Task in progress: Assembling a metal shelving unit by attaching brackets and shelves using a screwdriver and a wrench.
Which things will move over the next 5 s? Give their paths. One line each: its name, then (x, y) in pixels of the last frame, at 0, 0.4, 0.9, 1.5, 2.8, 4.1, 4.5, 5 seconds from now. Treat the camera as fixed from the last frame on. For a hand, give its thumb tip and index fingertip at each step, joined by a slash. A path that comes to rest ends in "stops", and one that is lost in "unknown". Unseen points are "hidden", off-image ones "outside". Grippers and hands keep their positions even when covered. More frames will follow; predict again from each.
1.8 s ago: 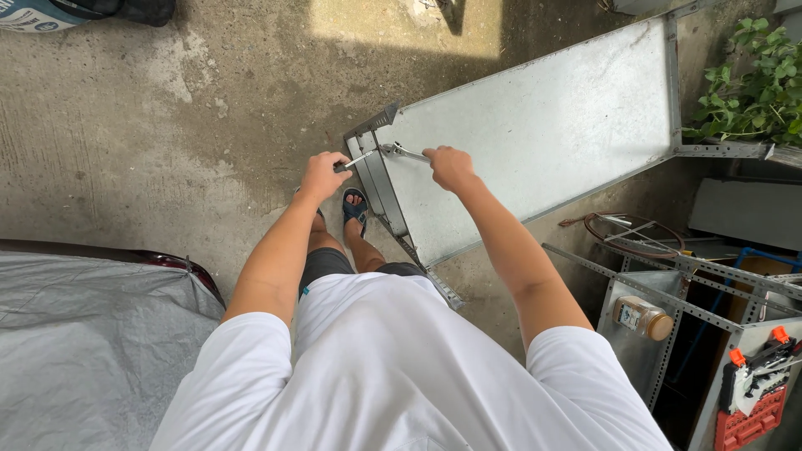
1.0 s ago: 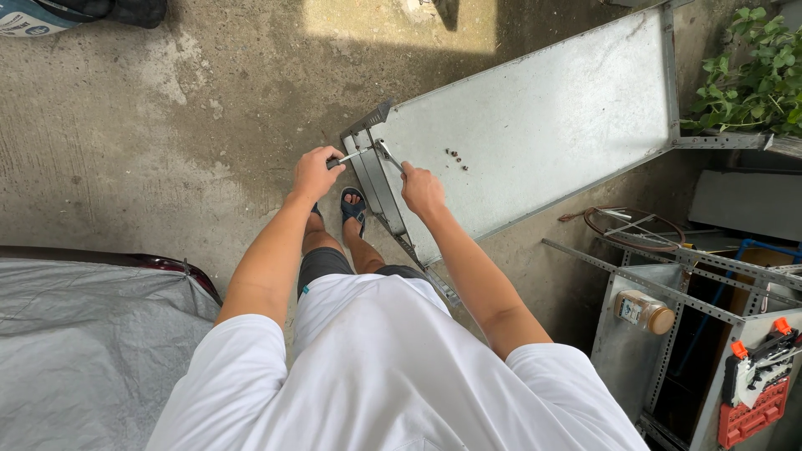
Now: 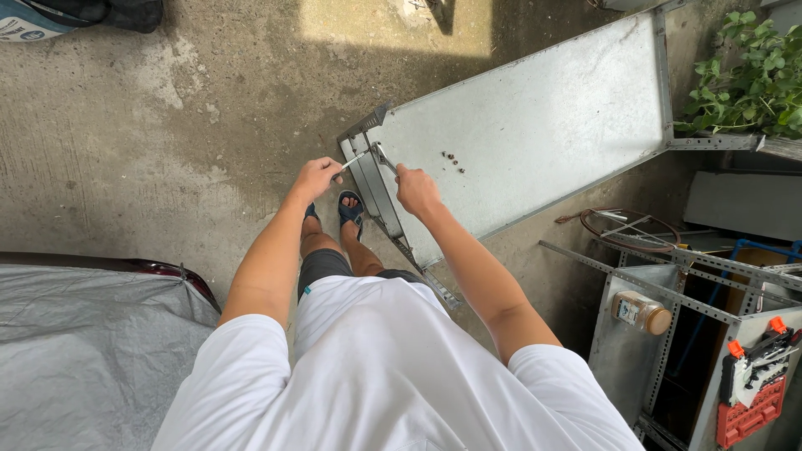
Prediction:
right hand: (398, 180)/(402, 177) (398, 180)/(403, 175) (398, 179)/(403, 175) (398, 179)/(402, 174) (405, 181)/(404, 175) (408, 179)/(408, 173) (410, 174)/(412, 172) (414, 176)/(412, 174)

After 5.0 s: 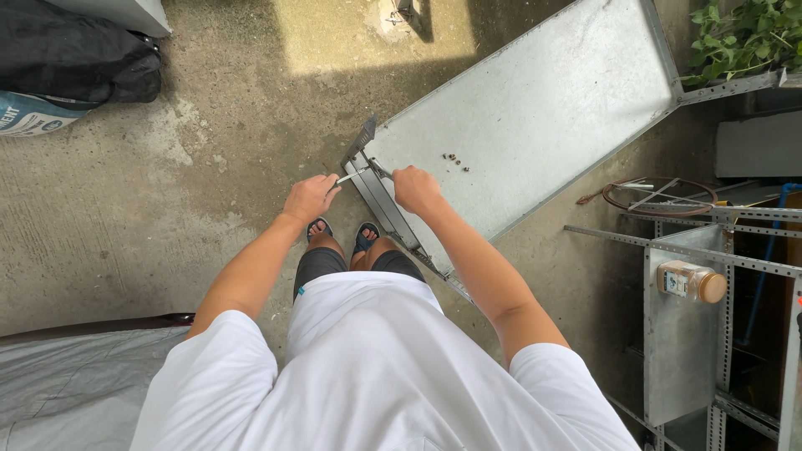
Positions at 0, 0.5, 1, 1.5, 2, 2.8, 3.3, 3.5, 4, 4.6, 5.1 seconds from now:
black-handled screwdriver: (342, 179) (340, 179) (342, 184) (341, 184) (343, 182) (343, 181) (344, 181) (343, 180) (343, 181) (330, 173) (316, 142)
left hand: (339, 189)/(334, 185) (343, 188)/(330, 187) (339, 179)/(336, 185) (336, 180)/(339, 191) (341, 181)/(342, 197) (345, 188)/(335, 186) (339, 185)/(333, 199) (339, 184)/(330, 194) (339, 181)/(337, 195) (324, 173)/(328, 192) (346, 167)/(325, 160)

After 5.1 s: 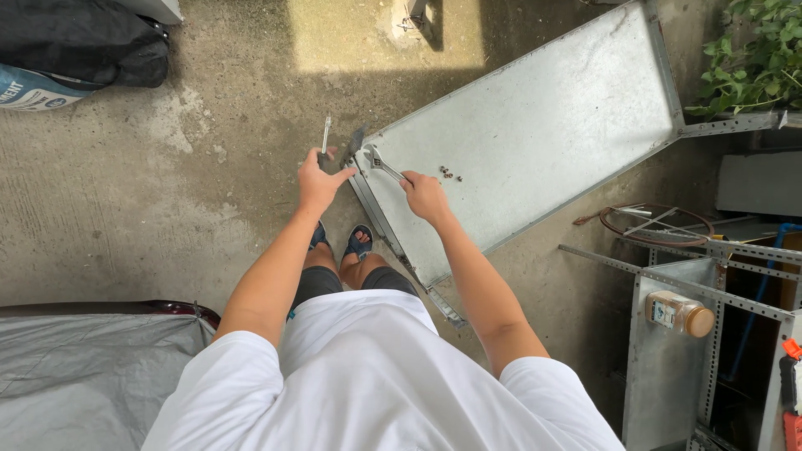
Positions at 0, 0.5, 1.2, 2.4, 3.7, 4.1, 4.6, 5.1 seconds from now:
black-handled screwdriver: (325, 140) (347, 132) (348, 135) (355, 135) (384, 117) (401, 115) (407, 123) (400, 126)
silver adjustable wrench: (391, 172) (377, 168) (384, 175) (402, 257) stops
left hand: (353, 169)/(333, 159) (353, 158)/(339, 143) (354, 157)/(339, 145) (359, 153)/(348, 136) (372, 125)/(362, 126) (386, 123)/(377, 135) (394, 132)/(383, 138) (392, 140)/(384, 145)
right hand: (402, 180)/(401, 177) (383, 184)/(384, 179) (392, 188)/(390, 186) (371, 165)/(380, 163) (356, 147)/(361, 145) (362, 141)/(368, 142) (373, 143)/(376, 144) (379, 147)/(388, 150)

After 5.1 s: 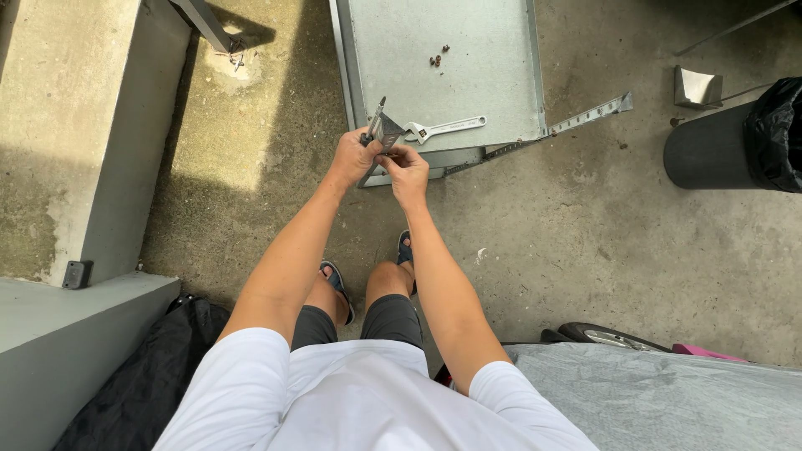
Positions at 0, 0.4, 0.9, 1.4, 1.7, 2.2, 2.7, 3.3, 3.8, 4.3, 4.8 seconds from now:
black-handled screwdriver: (375, 121) (366, 154) (405, 198) (400, 222) (406, 224) (405, 225) (406, 220) stops
left hand: (383, 144)/(383, 144) (399, 168)/(385, 152) (424, 209)/(411, 200) (428, 219)/(425, 217) (431, 218)/(430, 216) (429, 216)/(428, 217) (430, 213)/(430, 214) stops
right hand: (382, 154)/(390, 145) (396, 164)/(395, 154) (464, 146)/(462, 138) (497, 123)/(496, 117) (469, 163)/(464, 156) (431, 208)/(425, 206) (433, 205)/(428, 204) (431, 200)/(437, 203) stops

